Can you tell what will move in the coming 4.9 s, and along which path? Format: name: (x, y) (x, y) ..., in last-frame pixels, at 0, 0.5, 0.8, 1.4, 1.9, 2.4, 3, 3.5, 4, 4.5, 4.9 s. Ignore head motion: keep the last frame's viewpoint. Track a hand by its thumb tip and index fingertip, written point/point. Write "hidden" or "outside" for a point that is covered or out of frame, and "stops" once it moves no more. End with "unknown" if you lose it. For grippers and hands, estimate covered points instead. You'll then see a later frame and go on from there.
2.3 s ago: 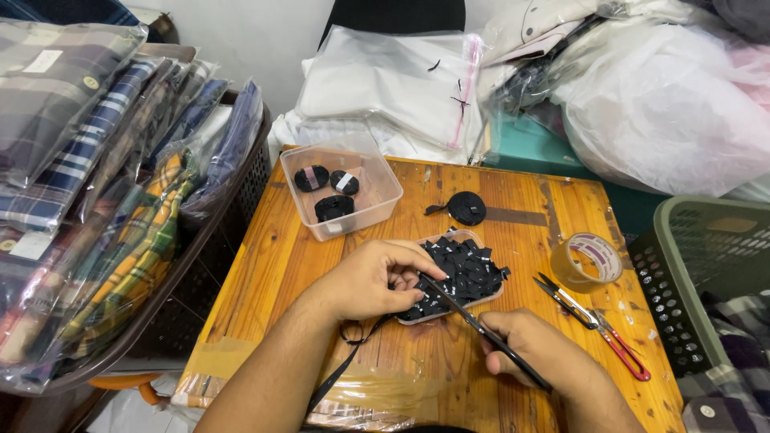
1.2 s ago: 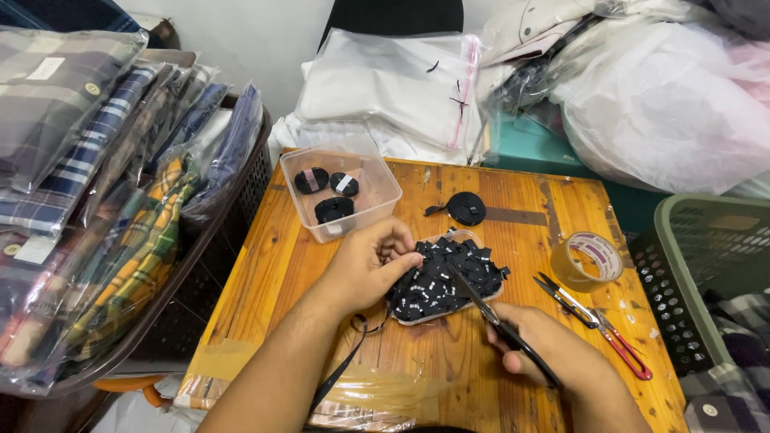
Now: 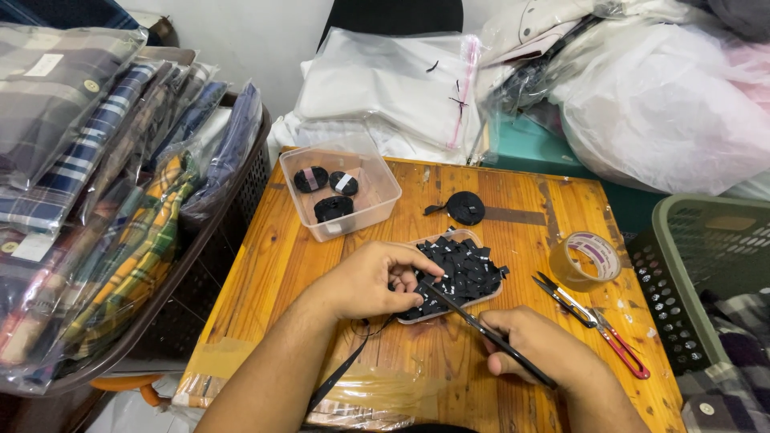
black label ribbon strip: (366, 336) (366, 336) (366, 336) (367, 334) (368, 326) (373, 321) stops
left hand: (421, 300)/(443, 278) (421, 301)/(445, 278) (421, 301)/(445, 279) (416, 299)/(444, 259) (423, 270)/(423, 272) (416, 249)/(421, 245) (412, 279)/(434, 250) (414, 299)/(445, 274) (414, 299)/(445, 277) (414, 301)/(446, 275) (411, 291)/(439, 262)
right hand: (487, 365)/(502, 352) (486, 361)/(500, 354) (484, 361)/(501, 353) (504, 362)/(506, 349) (498, 362)/(504, 347) (496, 359)/(503, 346) (498, 357)/(501, 345) (505, 362)/(501, 352) (489, 363)/(504, 351) (483, 362)/(507, 346) (502, 363)/(508, 347)

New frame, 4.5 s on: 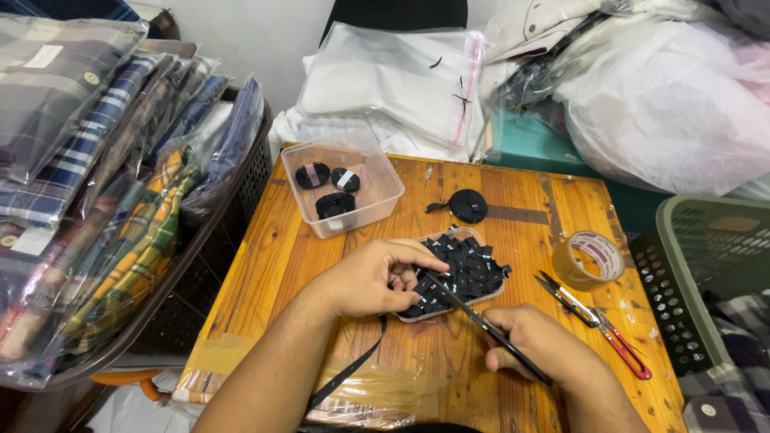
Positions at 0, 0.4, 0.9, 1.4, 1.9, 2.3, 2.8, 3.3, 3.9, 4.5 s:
large black scissors: (482, 324) (490, 320) (494, 323) (490, 326) (488, 326) (485, 323) (489, 317) (491, 317) (507, 286) (538, 275)
black label ribbon strip: (383, 325) (381, 321) (384, 316) (391, 324) (392, 327) (392, 327) (395, 327) (395, 326) (404, 344) (391, 347)
left hand: (416, 299)/(448, 273) (413, 289)/(441, 260) (419, 281)/(436, 254) (424, 301)/(443, 267) (426, 306)/(447, 273) (425, 306)/(448, 273) (421, 299)/(436, 258) (422, 292)/(439, 248) (460, 323)/(452, 305) (447, 325)/(459, 304)
right hand: (485, 361)/(509, 345) (504, 362)/(510, 346) (502, 360)/(509, 347) (501, 365)/(507, 348) (495, 365)/(506, 350) (481, 367)/(510, 345) (502, 362)/(508, 346) (499, 361)/(508, 346) (465, 311)/(486, 313) (484, 295)/(506, 298)

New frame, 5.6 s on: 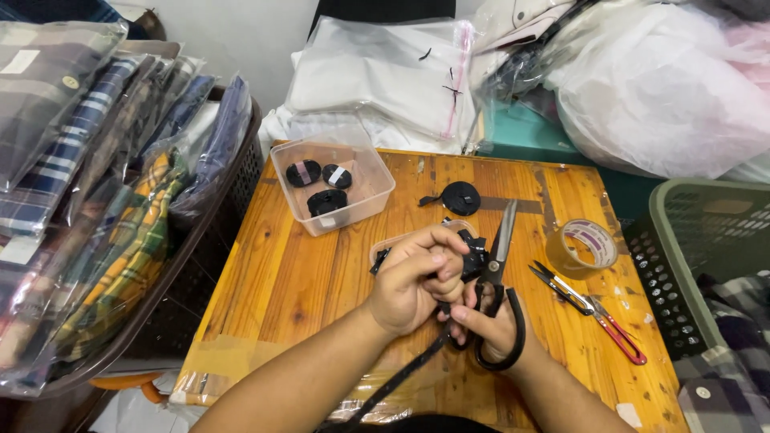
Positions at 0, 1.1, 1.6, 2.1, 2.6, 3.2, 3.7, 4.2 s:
large black scissors: (494, 277) (531, 262) (543, 255) (547, 267) (527, 284) (487, 309) (461, 304) (461, 305)
black label ribbon strip: (431, 350) (428, 337) (345, 251) (386, 245) (369, 250) (409, 251) (403, 236) (423, 231)
left hand: (443, 258)/(461, 252) (456, 321)/(458, 315) (355, 221)/(379, 180) (415, 236)/(410, 240) (467, 307)/(454, 283) (408, 244)/(411, 253) (420, 237)/(421, 239) (416, 237)/(425, 227)
right hand: (455, 309)/(469, 306) (481, 279)/(483, 272) (500, 260)/(510, 257) (492, 276)/(495, 274) (472, 298)/(480, 292) (502, 350)/(469, 327) (470, 344)/(461, 337) (462, 342)/(463, 335)

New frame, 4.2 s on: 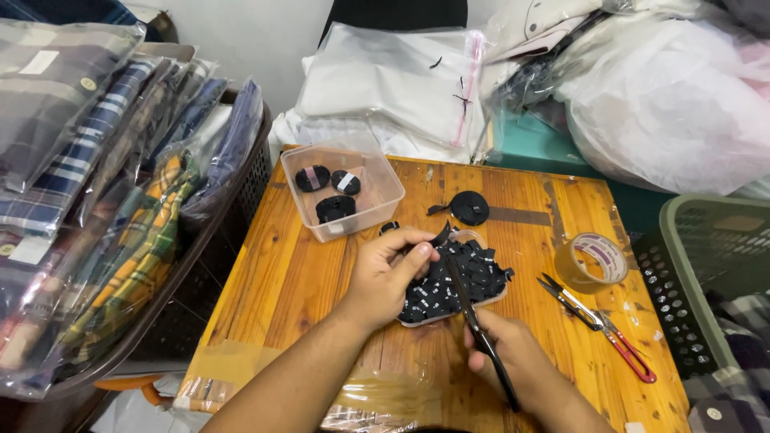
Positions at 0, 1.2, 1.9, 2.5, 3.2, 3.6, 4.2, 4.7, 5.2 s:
black label ribbon strip: (433, 243) (385, 236) (385, 235) (387, 232) (431, 251) stops
left hand: (427, 249)/(436, 239) (438, 262)/(443, 281) (438, 264)/(441, 283) (411, 256)/(440, 264) (430, 256)/(424, 233) (425, 254)/(438, 244) (429, 258)/(430, 235) (435, 260)/(431, 239) (435, 261)/(430, 238)
right hand: (471, 358)/(471, 349) (470, 354)/(470, 350) (465, 354)/(474, 356) (485, 350)/(475, 340) (481, 359)/(474, 348) (475, 350)/(474, 344) stops

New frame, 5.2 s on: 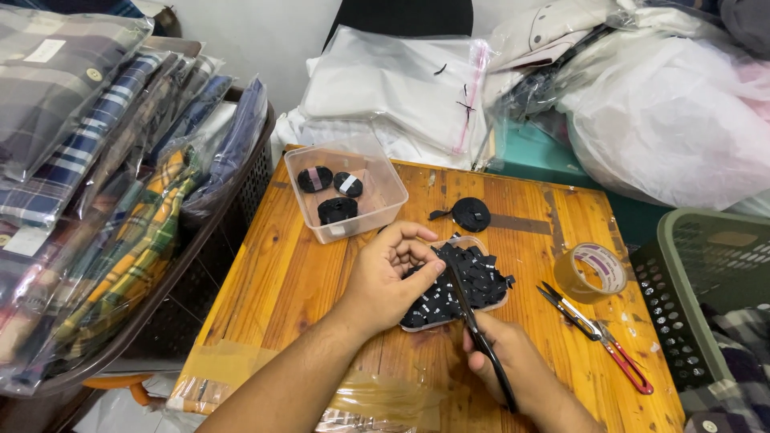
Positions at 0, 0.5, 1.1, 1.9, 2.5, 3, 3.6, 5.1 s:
black label ribbon strip: (437, 253) (438, 253) (388, 232) (441, 248) (439, 255) (382, 235) (383, 238) (371, 248)
left hand: (441, 264)/(436, 241) (441, 263)/(436, 240) (440, 263)/(440, 257) (433, 262)/(435, 246) (436, 259)/(437, 256) (438, 257)/(440, 262) (445, 280)/(443, 278) (444, 269)/(442, 282)

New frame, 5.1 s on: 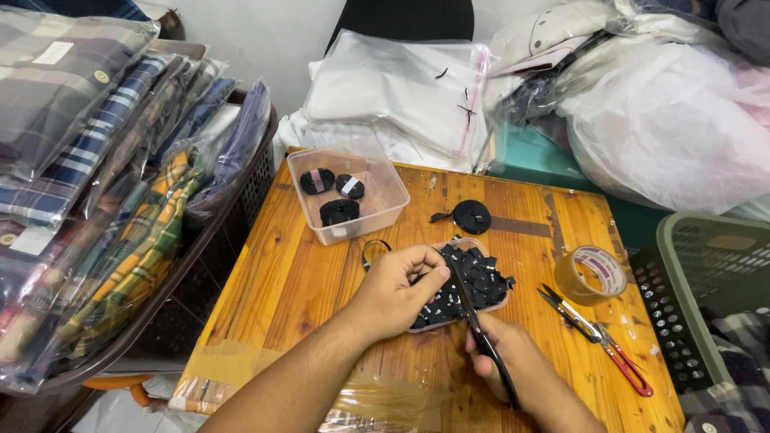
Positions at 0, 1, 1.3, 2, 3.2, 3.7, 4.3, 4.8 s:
black label ribbon strip: (374, 249) (375, 249) (426, 254) (439, 245) (360, 257) stops
left hand: (446, 270)/(444, 283) (439, 265)/(443, 277) (417, 266)/(445, 237) (430, 253)/(432, 252) (442, 263)/(442, 276) (442, 264)/(441, 278) (442, 263)/(441, 280) (421, 261)/(443, 262)
right hand: (487, 365)/(474, 352) (485, 356)/(478, 349) (486, 355)/(481, 347) (488, 362)/(478, 350) (482, 361)/(474, 351) (472, 356)/(480, 356) (458, 361)/(484, 353) (480, 354)/(481, 347)

